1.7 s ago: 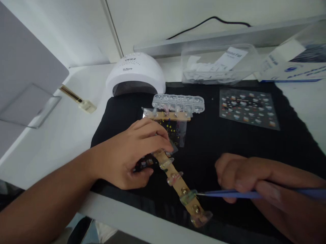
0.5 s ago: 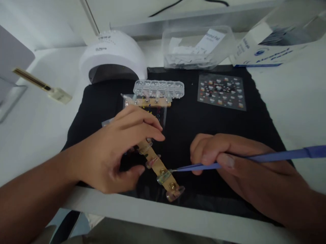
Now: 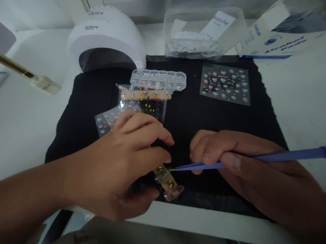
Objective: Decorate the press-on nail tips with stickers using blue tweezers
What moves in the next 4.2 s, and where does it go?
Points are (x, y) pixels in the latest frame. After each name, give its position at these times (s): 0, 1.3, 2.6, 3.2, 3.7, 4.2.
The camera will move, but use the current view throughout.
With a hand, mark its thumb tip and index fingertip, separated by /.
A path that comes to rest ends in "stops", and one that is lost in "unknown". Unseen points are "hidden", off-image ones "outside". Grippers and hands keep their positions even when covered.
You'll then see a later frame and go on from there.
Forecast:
blue tweezers: (250, 160) (247, 162) (259, 157) (283, 140) (290, 138) hidden
wooden holder strip with colored press-on nail tips: (160, 171) (161, 172) (166, 177) (164, 174) (163, 170) (161, 170)
left hand: (150, 179)/(169, 167) (156, 179)/(170, 164) (147, 184)/(167, 180) (147, 188)/(166, 189) (142, 178)/(167, 181) (134, 156)/(166, 147)
right hand: (214, 149)/(204, 170) (211, 152)/(202, 177) (223, 144)/(210, 160) (243, 123)/(224, 139) (256, 119)/(237, 137) (295, 103)/(267, 125)

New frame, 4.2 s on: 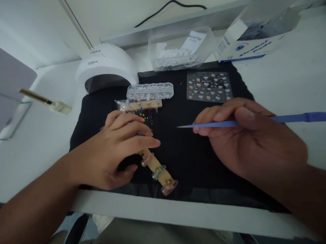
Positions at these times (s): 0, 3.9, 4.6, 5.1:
blue tweezers: (255, 121) (260, 94) (298, 119) (286, 114)
right hand: (232, 103)/(220, 120) (242, 78)/(224, 95) (288, 95)/(240, 116) (257, 95)/(223, 112)

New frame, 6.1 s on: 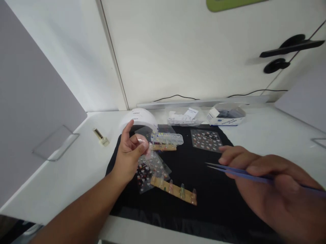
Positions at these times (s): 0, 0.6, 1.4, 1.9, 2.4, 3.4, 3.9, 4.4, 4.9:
blue tweezers: (265, 180) (230, 173) (224, 177) (215, 177) (214, 175) (209, 182) stops
clear sticker sheet with neon doodles and yellow hearts: (155, 140) (174, 152) (177, 156) (174, 157) (174, 153) (175, 162) (175, 166) stops
left hand: (149, 141)/(133, 120) (167, 169)/(162, 160) (173, 184)/(175, 160) (171, 179)/(174, 162) (171, 178)/(173, 157) (169, 175)/(174, 169) (170, 178)/(174, 175) stops
right hand: (273, 175)/(247, 171) (233, 170)/(210, 171) (228, 178)/(206, 176) (227, 184)/(204, 178) (222, 181)/(200, 176) (222, 194)/(202, 182) unknown

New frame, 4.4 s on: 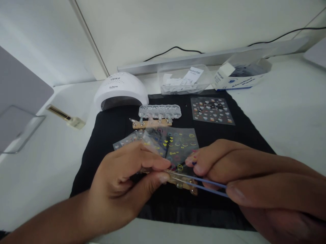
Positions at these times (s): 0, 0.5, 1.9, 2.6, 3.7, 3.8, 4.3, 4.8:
blue tweezers: (247, 194) (251, 197) (253, 176) hidden hidden hidden (279, 185) hidden
clear sticker sheet with neon doodles and yellow hearts: (175, 148) (174, 148) (172, 145) (171, 144) (170, 141) (172, 140) (173, 141) (180, 143)
left hand: (166, 173)/(174, 171) (166, 173)/(173, 171) (165, 169)/(170, 163) (164, 169)/(171, 164) (163, 168)/(168, 165) (162, 171)/(169, 163) (159, 170)/(160, 139) (162, 173)/(162, 141)

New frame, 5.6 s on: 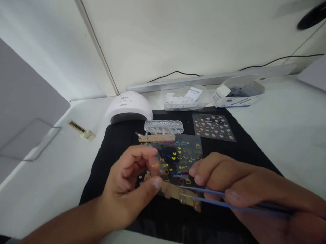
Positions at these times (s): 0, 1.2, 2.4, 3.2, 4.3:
clear sticker sheet with neon doodles and yellow hearts: (177, 159) (177, 169) (181, 172) (180, 177) (170, 167)
left hand: (161, 179)/(158, 153) (159, 178)/(162, 168) (164, 188)/(167, 166) (168, 188)/(168, 160) (156, 171)/(157, 164)

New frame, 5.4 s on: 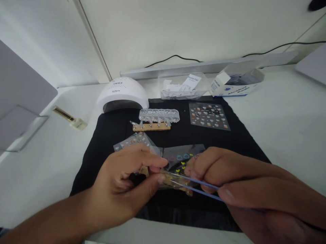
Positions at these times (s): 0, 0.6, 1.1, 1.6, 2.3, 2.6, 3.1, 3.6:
clear sticker sheet with neon doodles and yellow hearts: (179, 167) (179, 168) (178, 169) (175, 173) (179, 181) (175, 183) (174, 178) (179, 182)
left hand: (161, 172)/(173, 167) (161, 174)/(170, 174) (161, 173)/(168, 173) (159, 171)/(168, 160) (161, 172)/(161, 150) (163, 174)/(164, 152) (159, 172)/(161, 155) (164, 180)/(171, 169)
right hand: (276, 223)/(220, 207) (252, 217)/(213, 205) unknown

